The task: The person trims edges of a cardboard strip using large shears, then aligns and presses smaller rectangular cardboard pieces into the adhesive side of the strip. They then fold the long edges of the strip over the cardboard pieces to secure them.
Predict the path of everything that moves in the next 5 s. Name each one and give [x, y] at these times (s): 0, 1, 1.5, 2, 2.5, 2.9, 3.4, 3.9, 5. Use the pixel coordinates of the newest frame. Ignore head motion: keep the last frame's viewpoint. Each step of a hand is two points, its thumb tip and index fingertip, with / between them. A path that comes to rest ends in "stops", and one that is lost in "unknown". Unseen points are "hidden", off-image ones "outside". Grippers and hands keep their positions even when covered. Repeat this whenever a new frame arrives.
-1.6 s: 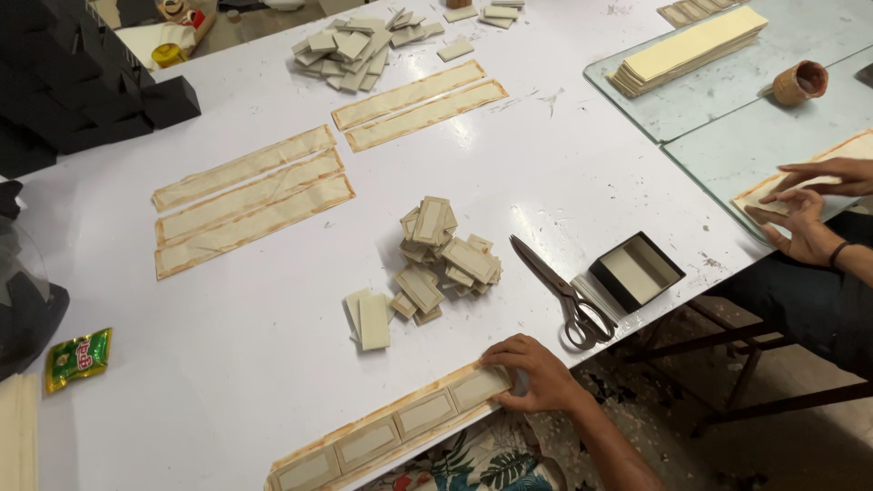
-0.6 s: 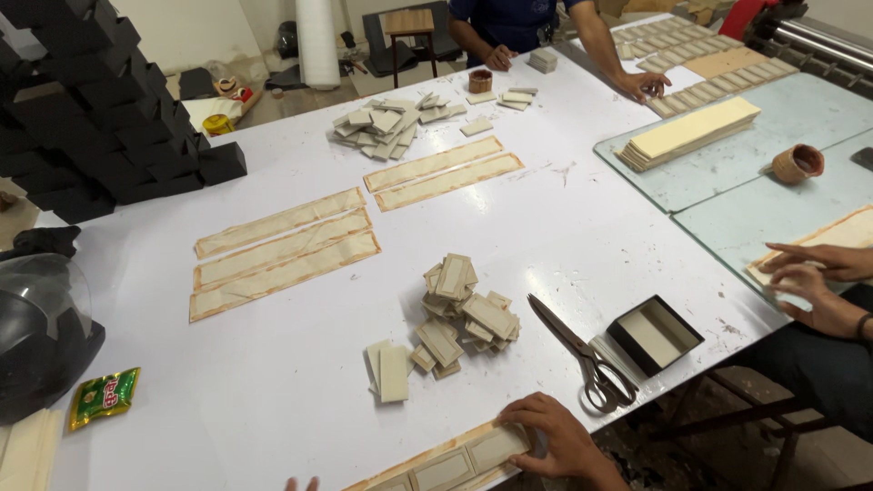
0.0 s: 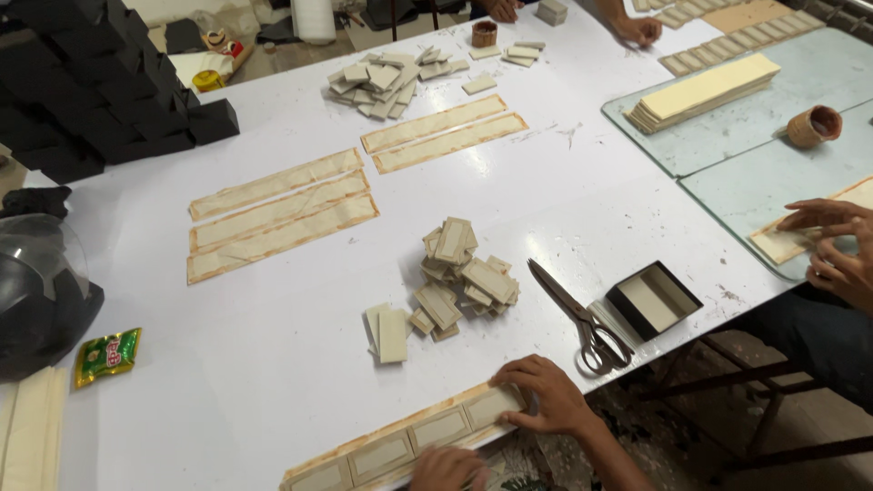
long cream paper strip lined with cardboard rectangles: [409, 442] [401, 470] [401, 469] [416, 459] [403, 476] [402, 473] [403, 486] stops
left hand: [481, 475]/[474, 466] outside/[473, 444] outside/[474, 441] outside/[486, 437] outside/[490, 447] outside/[493, 447] outside/[492, 454] outside/[493, 455] [499, 488]/[481, 457]
right hand: [503, 420]/[497, 385] [497, 439]/[486, 428] [512, 439]/[483, 423] [514, 422]/[498, 415] [520, 431]/[499, 424] [486, 434]/[473, 403] [500, 437]/[479, 426] [470, 443]/[452, 418] [489, 466]/[448, 431]

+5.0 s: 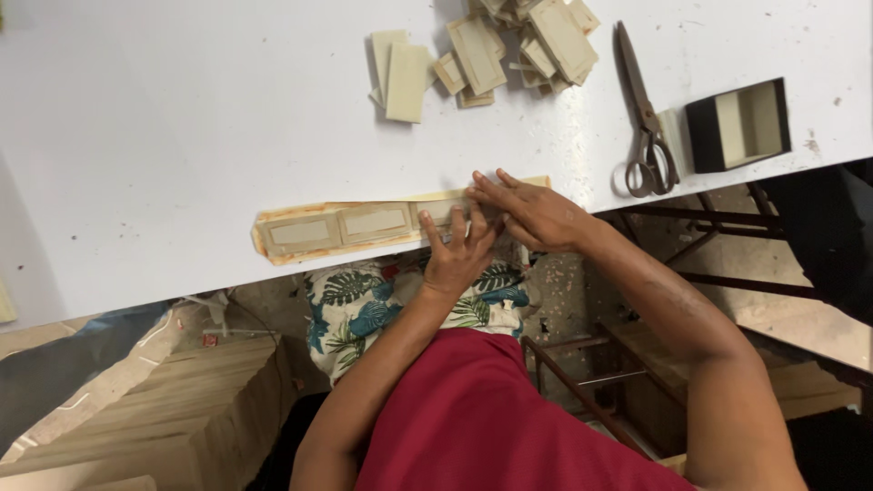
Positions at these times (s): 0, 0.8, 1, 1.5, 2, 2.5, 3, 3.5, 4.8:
left hand: [500, 240]/[495, 209] [495, 241]/[498, 208] [495, 253]/[497, 224] [426, 261]/[407, 221] [442, 261]/[408, 212] [447, 286]/[421, 217] [444, 282]/[425, 220] [438, 277]/[423, 219] [347, 261]/[327, 226]
right hand: [507, 217]/[479, 171] [430, 243]/[420, 224] [429, 241]/[417, 218] [439, 236]/[421, 214] [440, 236]/[422, 214] [432, 222]/[425, 201] [403, 210]/[390, 200] [450, 230]/[420, 186] [369, 253]/[352, 218]

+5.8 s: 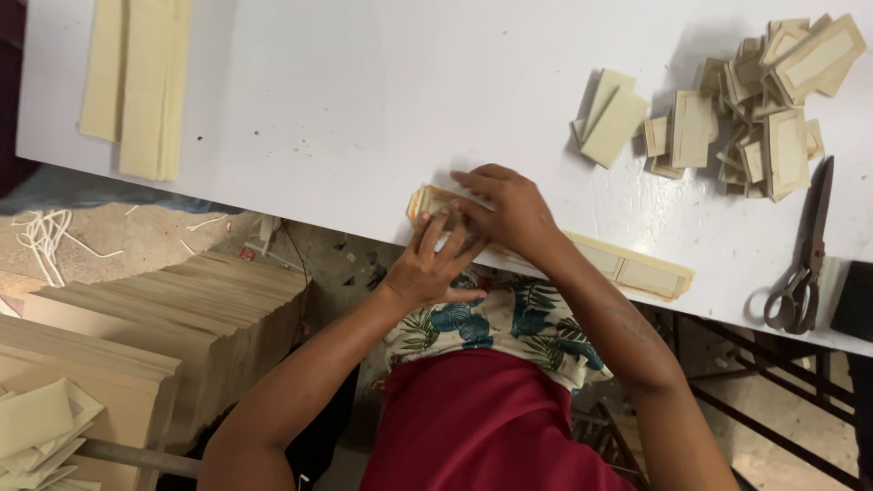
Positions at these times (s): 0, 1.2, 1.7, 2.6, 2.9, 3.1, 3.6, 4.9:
long cream paper strip lined with cardboard rectangles: [548, 245] [540, 245] [545, 239] [575, 239] [575, 240] [572, 237] [569, 237] [562, 242]
left hand: [485, 298]/[485, 231] [479, 294]/[484, 230] [487, 279]/[474, 213] [656, 276]/[671, 250] [662, 278]/[677, 258] [656, 277]/[670, 260] [638, 275]/[654, 256] [627, 279]/[635, 257]
right hand: [462, 204]/[458, 181] [512, 265]/[495, 204] [663, 276]/[686, 248] [664, 304]/[678, 289] [668, 300]/[674, 290] [666, 299]/[668, 284] [670, 291]/[675, 278] [673, 269]/[671, 251]

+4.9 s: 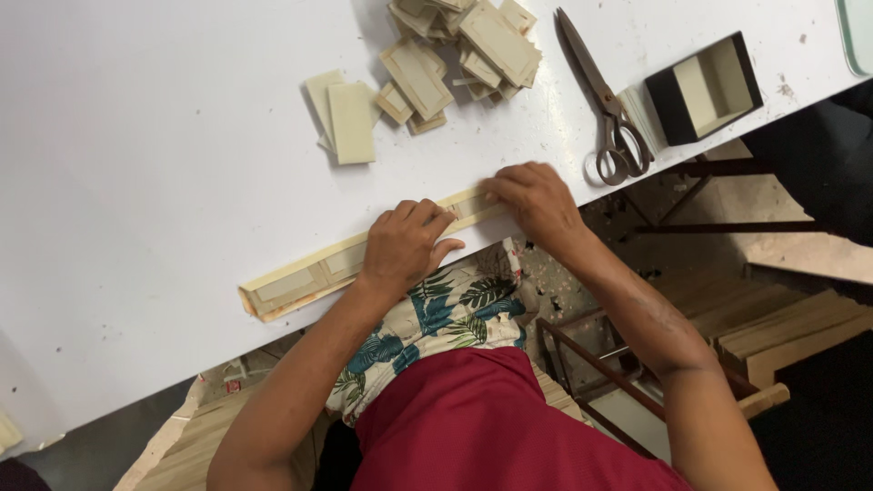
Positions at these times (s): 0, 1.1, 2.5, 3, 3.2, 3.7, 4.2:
long cream paper strip lined with cardboard rectangles: [385, 248] [389, 240] [391, 232] [386, 237] [390, 230] [391, 231] [413, 229]
left hand: [456, 242]/[448, 220] [383, 260]/[385, 239] [297, 286]/[312, 282] [294, 283]/[302, 291] [299, 302]/[305, 285] [299, 299]/[302, 282] [343, 275]/[312, 264]
right hand: [496, 201]/[481, 190] [420, 241]/[414, 236] [354, 276]/[336, 268] [308, 294]/[303, 285] [314, 282]/[311, 276] [344, 277]/[341, 254] [351, 263]/[355, 249]

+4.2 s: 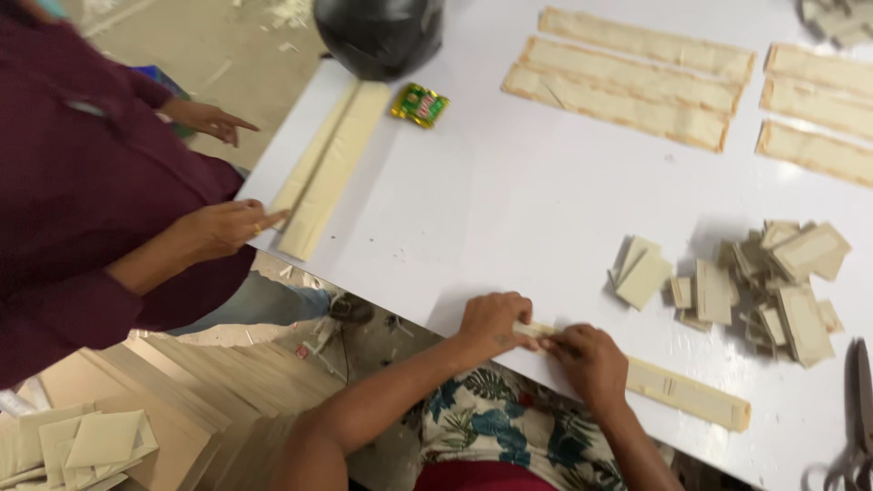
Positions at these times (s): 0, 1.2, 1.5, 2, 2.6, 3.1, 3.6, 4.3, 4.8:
long cream paper strip lined with cardboard rectangles: [621, 371] [585, 326] [574, 350] [582, 337] [657, 384] [645, 400] [655, 384] [689, 437] [610, 405]
left hand: [540, 353]/[522, 326] [515, 352]/[519, 349] [546, 326]/[556, 322] [557, 338]/[564, 332] [635, 345]/[645, 327] [663, 357]/[666, 349] [652, 348]/[654, 342] [609, 328]/[605, 328] [550, 307]/[543, 300]
right hand: [546, 351]/[555, 344] [548, 329]/[573, 299] [551, 321]/[573, 287] [538, 288]/[547, 253] [678, 326]/[674, 311] [721, 362]/[705, 354] [709, 341]/[700, 342] [676, 338]/[678, 329] [570, 296]/[571, 292]

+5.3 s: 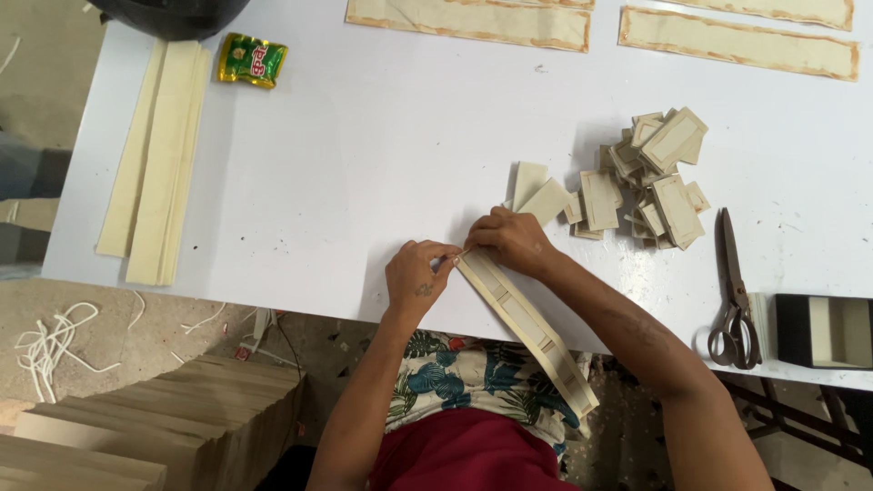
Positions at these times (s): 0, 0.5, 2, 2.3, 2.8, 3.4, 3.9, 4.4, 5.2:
long cream paper strip lined with cardboard rectangles: [528, 325] [537, 319] [515, 365] [520, 363] [545, 381] [539, 371] [503, 357] [474, 310] [473, 309]
left hand: [458, 259]/[458, 251] [464, 270]/[461, 246] [454, 307]/[469, 290] [516, 348]/[530, 338] [503, 330]/[499, 353] [490, 323]/[506, 320] [431, 283]/[434, 281] [391, 240]/[387, 237] [410, 267]/[395, 246]
right hand: [476, 243]/[474, 245] [489, 261]/[480, 244] [548, 388]/[531, 370] [552, 329]/[543, 312] [550, 321]/[541, 314] [536, 306]/[535, 303] [478, 276]/[477, 272] [414, 226]/[409, 224] [437, 254]/[414, 238]

